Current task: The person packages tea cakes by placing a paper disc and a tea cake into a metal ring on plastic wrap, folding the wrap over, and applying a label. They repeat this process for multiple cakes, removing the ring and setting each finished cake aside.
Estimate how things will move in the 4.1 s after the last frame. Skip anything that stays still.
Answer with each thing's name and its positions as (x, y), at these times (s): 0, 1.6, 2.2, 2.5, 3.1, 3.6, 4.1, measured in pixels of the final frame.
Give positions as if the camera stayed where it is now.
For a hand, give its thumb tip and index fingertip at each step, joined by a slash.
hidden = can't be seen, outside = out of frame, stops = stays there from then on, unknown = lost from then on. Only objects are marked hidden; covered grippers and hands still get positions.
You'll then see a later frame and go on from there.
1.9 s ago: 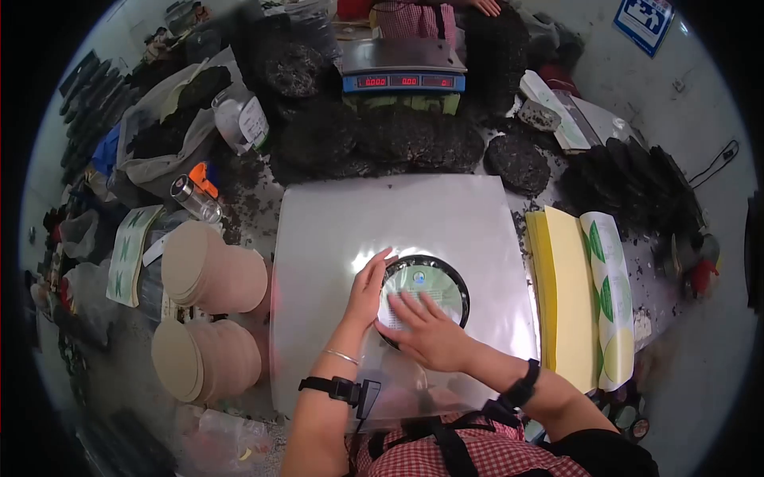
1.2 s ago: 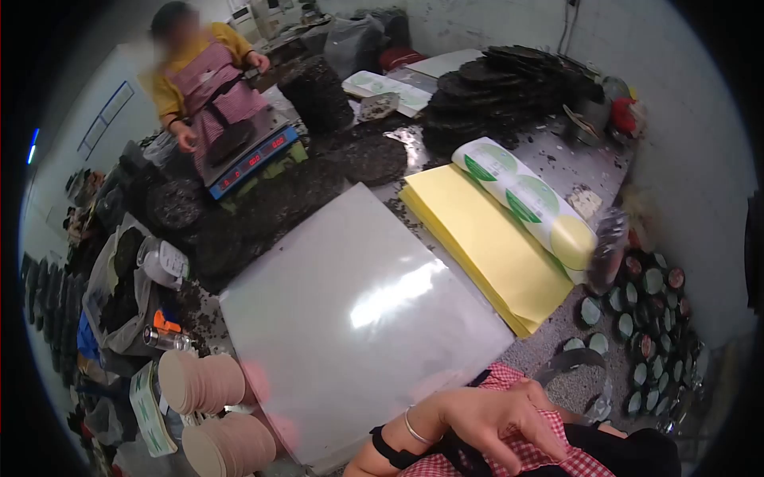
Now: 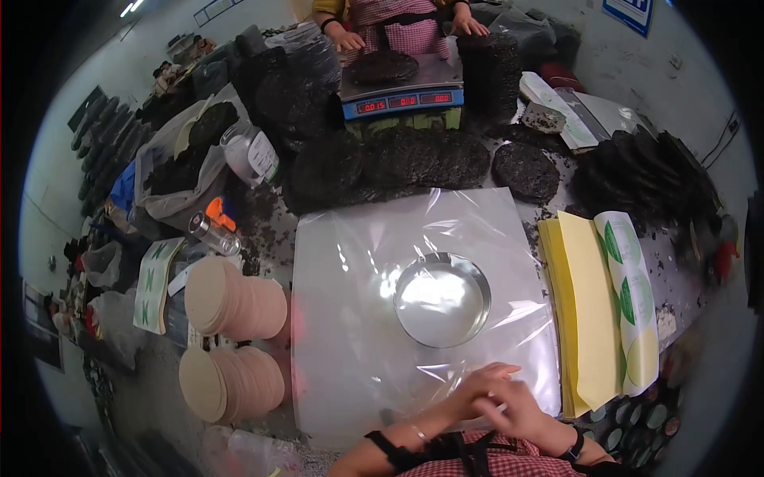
dark round tea cake: (525, 171) (533, 167) (617, 190) (449, 283) (441, 300) stops
left hand: (508, 390)/(511, 367) (204, 393)/(189, 379) (431, 319)/(438, 303) (404, 338)/(399, 324) (430, 329)/(432, 267) (396, 271)/(375, 245) (335, 283)/(329, 269)
right hand: (476, 414)/(467, 395) (543, 184)/(534, 175) (633, 267)/(641, 240) (485, 331)/(465, 311) (451, 340)/(441, 279) (522, 200)/(530, 171) (545, 226)/(535, 202)

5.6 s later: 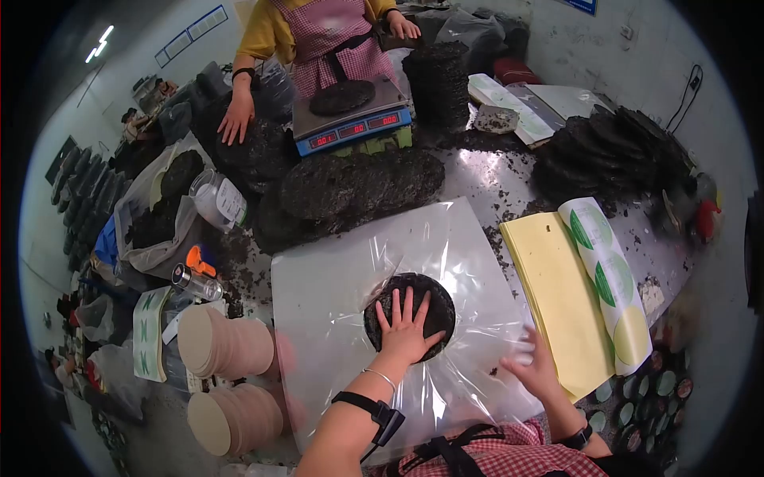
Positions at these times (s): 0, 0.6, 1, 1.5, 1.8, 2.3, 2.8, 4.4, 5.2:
metal ring mold: (409, 317) (409, 317) (409, 317) (409, 317) (409, 317) (409, 317) (409, 317) (409, 317) (457, 340)
clear plastic wrap sheet: (403, 322) (402, 325) (409, 301) (415, 316) (419, 328) (418, 323) (416, 320) (409, 314) (434, 339)
dark round tea cake: (409, 315) (409, 316) (411, 315) (420, 316) (415, 317) (417, 321) (420, 320) (407, 312) (434, 339)
round green and white label: hidden hidden hidden hidden hidden hidden hidden (407, 317) (443, 334)
left hand: (443, 336)/(426, 295) (438, 434)/(408, 402) (419, 313)/(402, 301) (402, 306)/(402, 290) (403, 325)/(410, 293) (427, 324)/(417, 296) (421, 327)/(422, 295) (420, 316)/(425, 302) (422, 328)/(434, 306)
right hand: (509, 348)/(514, 340) (445, 353)/(494, 290) (434, 317)/(426, 288) (414, 328)/(406, 311) (415, 323)/(415, 296) (435, 285)/(445, 275) (428, 337)/(428, 314) (408, 326)/(410, 287) (424, 376)/(403, 357)

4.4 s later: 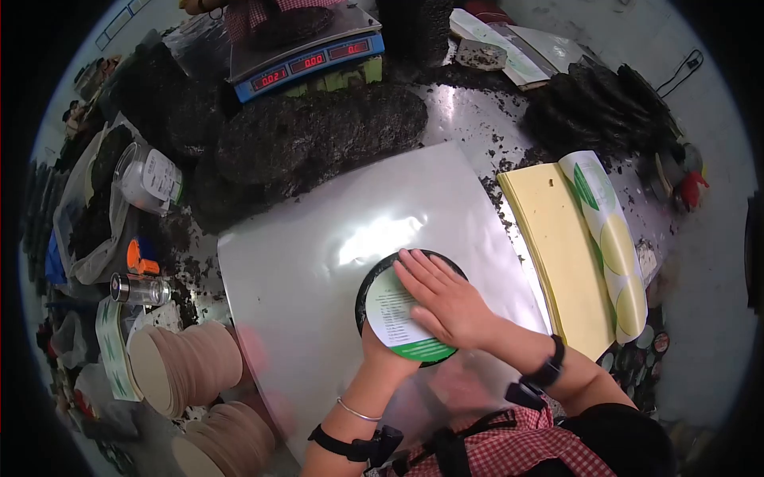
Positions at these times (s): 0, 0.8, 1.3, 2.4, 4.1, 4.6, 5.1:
metal ring mold: (412, 308) (471, 330) (586, 431) (411, 317) stops
clear plastic wrap sheet: (412, 308) (461, 352) (697, 372) hidden hidden hidden hidden
dark round tea cake: (412, 308) (460, 349) (697, 372) hidden hidden hidden hidden
round green and white label: (409, 312) (463, 332) hidden hidden hidden hidden hidden
dark round tea cake: hidden hidden hidden (488, 115) hidden hidden (483, 91)
left hand: (425, 308)/(426, 283) (438, 332)/(447, 296) (605, 425)/(603, 398) (526, 371)/(525, 361) unknown
right hand: (413, 324)/(408, 269) (435, 377)/(407, 360) (548, 435)/(527, 443) (465, 456)/(446, 443) unknown

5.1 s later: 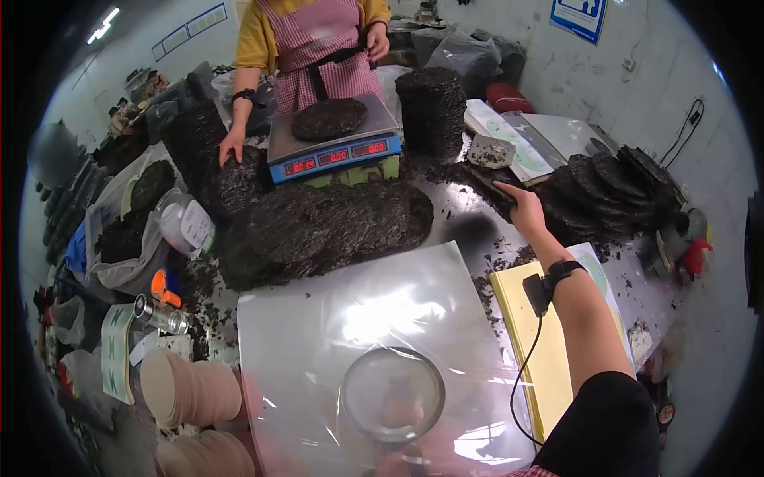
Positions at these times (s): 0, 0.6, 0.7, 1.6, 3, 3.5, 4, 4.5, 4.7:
tan paper disc: hidden (207, 456) (327, 434) hidden hidden hidden hidden hidden hidden
dark round tea cake: (487, 191) (505, 183) (490, 206) (394, 386) hidden hidden hidden hidden hidden
dark round tea cake: hidden (483, 258) (483, 258) (483, 258) (392, 388) (388, 393) (392, 388) stops
left hand: outside/(148, 474) outside (350, 469)/(345, 457) (392, 423)/(372, 357) (418, 406)/(424, 368) (419, 410)/(418, 363) (414, 413)/(414, 359) stops
right hand: (517, 209)/(496, 183) (542, 234)/(536, 195) (541, 286)/(534, 239) (416, 415)/(389, 362) (431, 440)/(412, 419) (427, 413)/(426, 395) (470, 459)/(484, 460) outside (444, 471)/(434, 458)

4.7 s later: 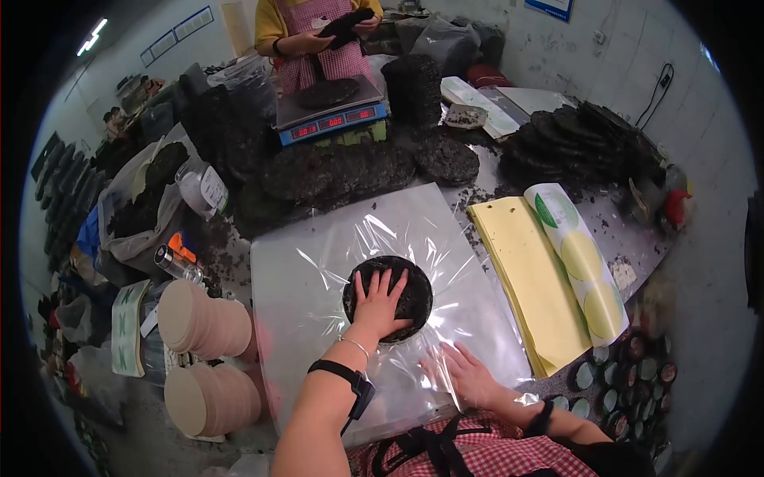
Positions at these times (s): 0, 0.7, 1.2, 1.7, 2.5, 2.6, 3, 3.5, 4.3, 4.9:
metal ring mold: (388, 299) (388, 299) (388, 299) (388, 299) (388, 299) (388, 299) (388, 299) (388, 299) (388, 299) (384, 319)
clear plastic wrap sheet: (388, 306) (389, 273) (385, 298) (374, 291) (391, 301) (393, 300) (393, 303) (393, 303) (393, 303) (384, 318)
dark round tea cake: (388, 298) (388, 299) (389, 301) (395, 302) (391, 303) (391, 300) (390, 302) (392, 301) (390, 300) (383, 318)
round green and white label: (554, 209) (554, 209) (554, 209) (554, 209) (554, 209) (554, 209) (554, 209) (569, 224) (384, 296) (380, 317)
left hand: (408, 321)/(404, 272) (399, 307)/(380, 297) (396, 286)/(382, 296) (379, 276)/(364, 247) (394, 300)/(387, 271) (392, 305)/(386, 273) (402, 312)/(390, 273) (405, 306)/(388, 272) (391, 338)/(387, 313) (342, 297)/(353, 289)
right hand: (442, 380)/(430, 364) (402, 350)/(403, 332) (396, 276)/(384, 245) (395, 302)/(386, 278) (407, 316)/(397, 292) (427, 306)/(415, 288) (542, 223)/(541, 213) (568, 252)/(557, 242) (381, 300)/(370, 271) (401, 361)/(374, 346)

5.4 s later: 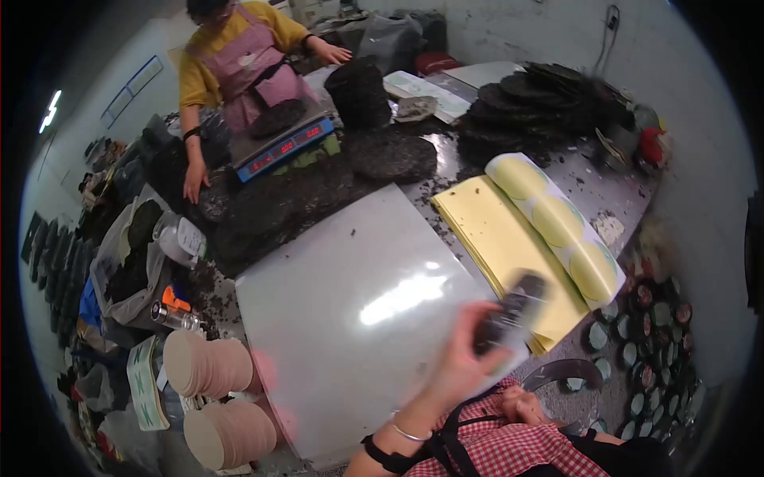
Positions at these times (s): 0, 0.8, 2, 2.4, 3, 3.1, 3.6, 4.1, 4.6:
metal ring mold: (563, 391) (371, 309) (366, 304) stops
clear plastic wrap sheet: (364, 316) (377, 294) (373, 321) stops
tan paper disc: hidden hidden hidden (206, 277) (315, 256) (331, 267) (327, 274) (322, 283) (322, 283)
dark round tea cake: hidden (382, 155) (382, 155) (381, 154) (364, 150) (353, 123) (350, 293) (346, 230) (340, 254)
left hand: (508, 345)/(493, 308) (390, 276)/(397, 278) unknown
right hand: (511, 404)/(504, 418) (388, 371)/(382, 365) unknown

